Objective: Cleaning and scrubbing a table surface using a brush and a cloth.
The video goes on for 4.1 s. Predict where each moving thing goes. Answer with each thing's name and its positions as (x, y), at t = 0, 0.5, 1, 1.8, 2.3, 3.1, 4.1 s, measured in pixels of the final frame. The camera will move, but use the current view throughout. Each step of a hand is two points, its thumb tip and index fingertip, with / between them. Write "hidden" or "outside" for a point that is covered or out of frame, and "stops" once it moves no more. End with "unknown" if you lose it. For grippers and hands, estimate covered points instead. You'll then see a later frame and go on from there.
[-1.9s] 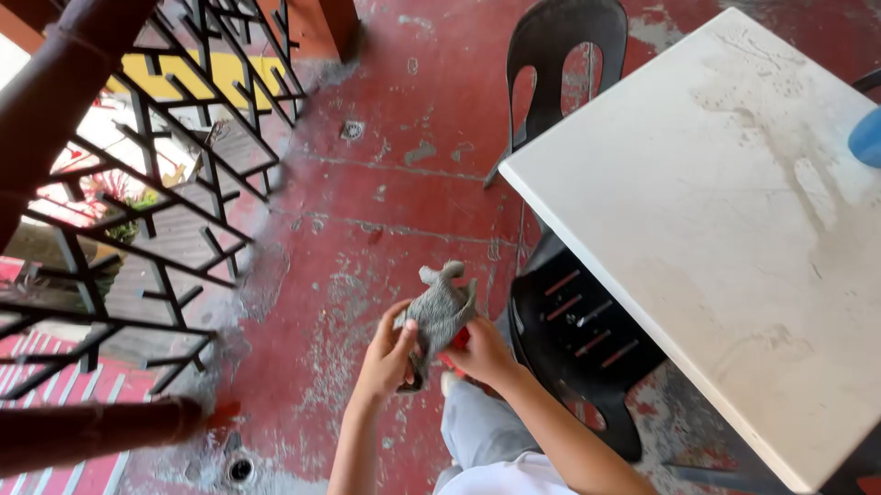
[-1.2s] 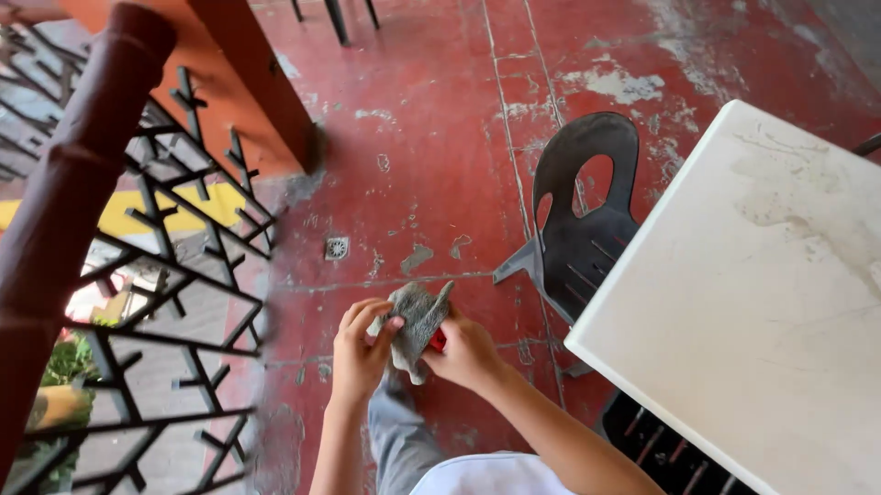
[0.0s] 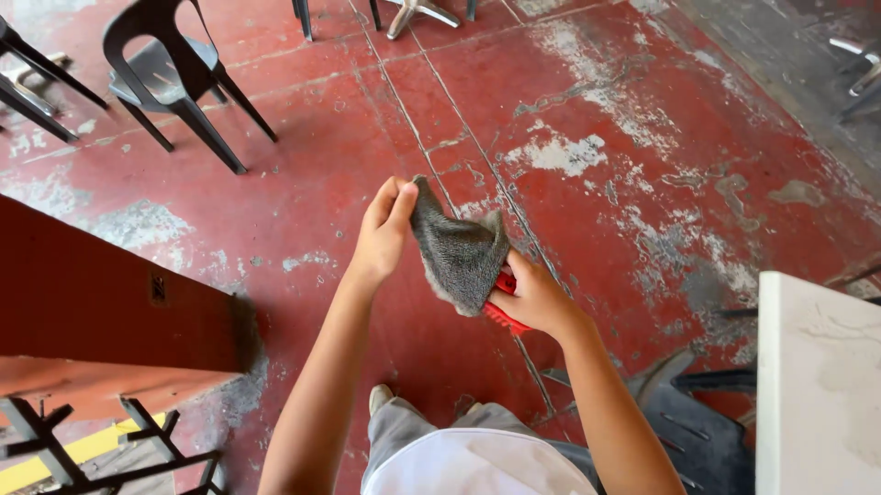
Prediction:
gray cloth: (458, 253) (401, 205) (411, 254) (399, 216) (403, 219) (429, 249) (487, 296)
red scrub brush: (504, 302) (463, 240) (452, 233) (413, 246) (448, 260) (486, 282) (522, 305)
left hand: (408, 186)/(413, 201) (428, 165)/(428, 162) (408, 210)/(415, 225) (431, 239)/(444, 233) (400, 222)/(420, 211) (442, 254)/(448, 244) (488, 269)/(517, 265)
right hand: (484, 289)/(486, 245) (470, 220)/(460, 195) (464, 212)/(462, 211) (416, 236)/(418, 206) (457, 244)/(453, 224) (505, 270)/(481, 267) (513, 300)/(533, 273)

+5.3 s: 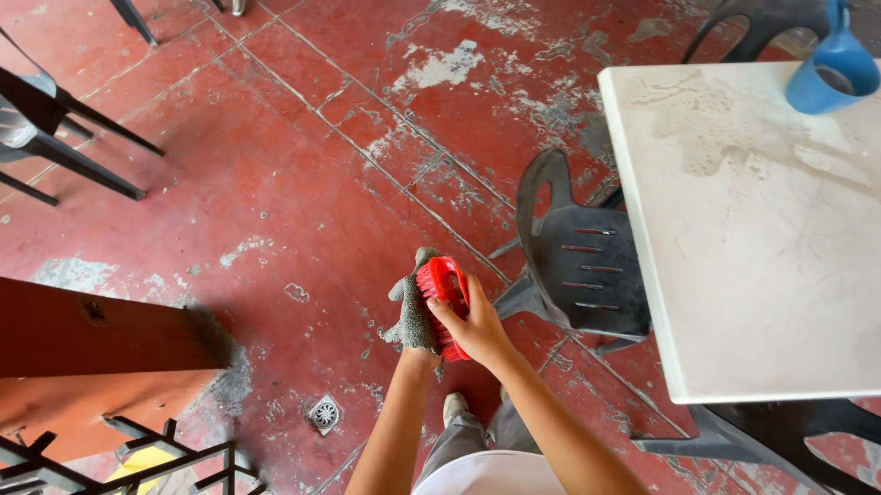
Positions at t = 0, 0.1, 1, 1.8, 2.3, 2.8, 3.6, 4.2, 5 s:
gray cloth: (413, 307) (432, 315) (747, 425) (637, 396) (436, 289) (355, 94) outside outside (815, 54)
red scrub brush: (445, 302) (468, 315) (827, 448) (717, 395) (477, 264) (377, 64) outside outside (839, 53)
left hand: (413, 276)/(439, 266) (436, 280)/(459, 272) (761, 396)/(774, 385) (632, 370)/(640, 345) (427, 252)/(439, 235) (350, 63)/(368, 61) outside outside (827, 54)/(824, 72)
right hand: (433, 301)/(448, 273) (456, 312)/(471, 284) (827, 445)/(829, 403) (716, 402)/(692, 356) (467, 262)/(462, 233) (366, 59)/(375, 50) outside outside (856, 43)/(851, 74)

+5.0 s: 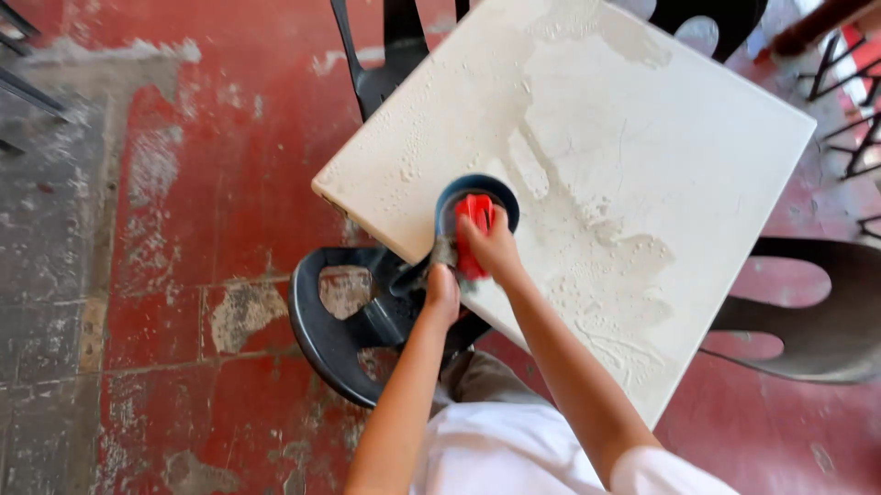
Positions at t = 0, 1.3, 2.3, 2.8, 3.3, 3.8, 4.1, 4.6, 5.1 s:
gray cloth: (443, 256) (497, 279) (483, 225) (477, 214) (449, 221) (451, 222) (455, 218) (452, 208) (459, 205)
red scrub brush: (474, 231) (606, 336) (568, 225) (526, 255) (549, 238) (543, 235) (542, 237) (540, 235) (559, 228)
left hand: (446, 245)/(460, 233) (491, 265)/(511, 264) (502, 238)/(501, 226) (501, 234)/(500, 221) (458, 234)/(445, 218) (457, 237)/(448, 221) (465, 232)/(461, 219) (463, 217)/(464, 206) (465, 222)/(467, 207)
right hand: (464, 224)/(493, 205) (596, 325)/(639, 317) (557, 230)/(580, 205) (520, 258)/(547, 234) (533, 247)/(563, 228) (530, 233)/(561, 216) (529, 236)/(558, 223) (526, 229)/(548, 222) (539, 228)/(557, 221)

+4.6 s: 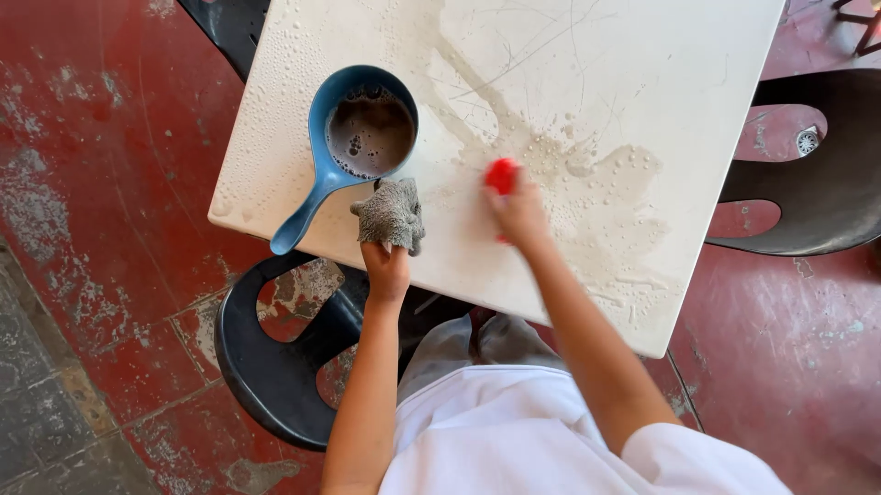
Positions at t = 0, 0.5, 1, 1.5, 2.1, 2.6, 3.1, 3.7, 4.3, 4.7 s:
gray cloth: (390, 217) (396, 205) (416, 230) (434, 230) (437, 247) (440, 242) (402, 233) stops
red scrub brush: (504, 190) (524, 177) (527, 203) (508, 219) (500, 236) (532, 181) (501, 192) (439, 213) (497, 198) (502, 200)
left hand: (407, 224)/(403, 208) (411, 224)/(407, 205) (436, 241)/(420, 215) (460, 258)/(442, 227) (485, 278)/(465, 232) (488, 285)/(427, 212) (452, 280)/(408, 205) (365, 209)/(384, 185) (379, 220)/(381, 189) (388, 216)/(387, 190)
right hand: (486, 189)/(509, 169) (501, 186)/(519, 166) (513, 207)/(532, 184) (491, 225)/(507, 196) (487, 247)/(510, 208) (511, 183)/(537, 158) (484, 199)/(510, 168) (423, 228)/(441, 189) (467, 188)/(499, 167) (469, 184)/(493, 176)

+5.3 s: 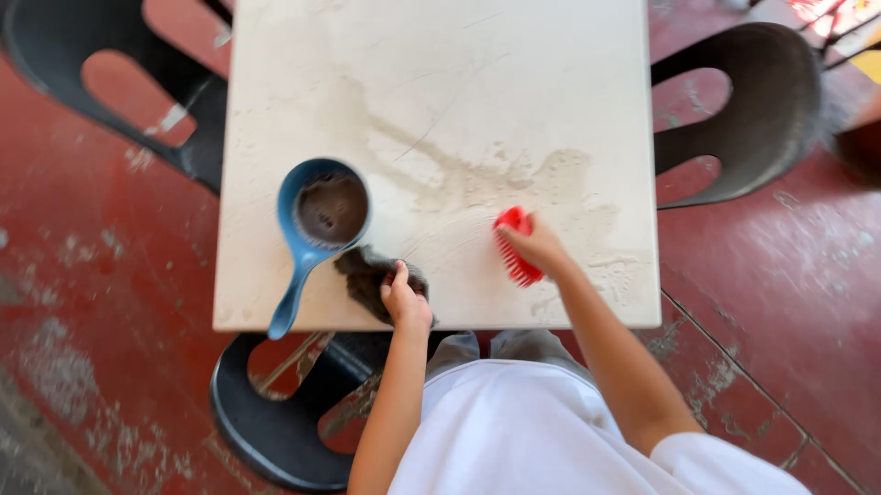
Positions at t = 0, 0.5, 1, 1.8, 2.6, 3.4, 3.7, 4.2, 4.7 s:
gray cloth: (374, 279) (614, 235) (567, 235) (655, 207) (805, 35) (829, 193) outside outside outside
red scrub brush: (518, 246) (692, 262) (664, 255) (737, 150) outside outside outside outside outside
left hand: (397, 262)/(387, 263) (693, 252)/(703, 259) (593, 235)/(578, 225) (700, 152)/(702, 155) (789, 6)/outside (876, 168)/(838, 170) outside outside outside
right hand: (501, 228)/(528, 214) (717, 256)/(690, 236) (678, 247)/(664, 237) (757, 138)/(723, 140) outside outside outside outside outside

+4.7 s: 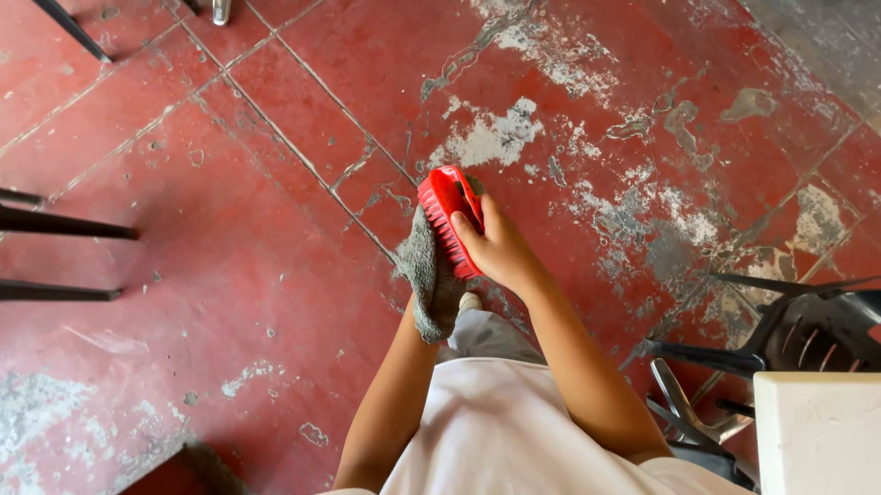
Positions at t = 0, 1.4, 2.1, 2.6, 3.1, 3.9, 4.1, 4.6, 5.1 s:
gray cloth: (427, 272) outside outside outside outside outside outside outside outside
red scrub brush: (453, 221) outside outside outside outside outside outside outside outside
left hand: (424, 211)/(458, 199) outside outside outside outside outside stops
right hand: (456, 215)/(464, 201) outside outside outside outside outside outside outside outside

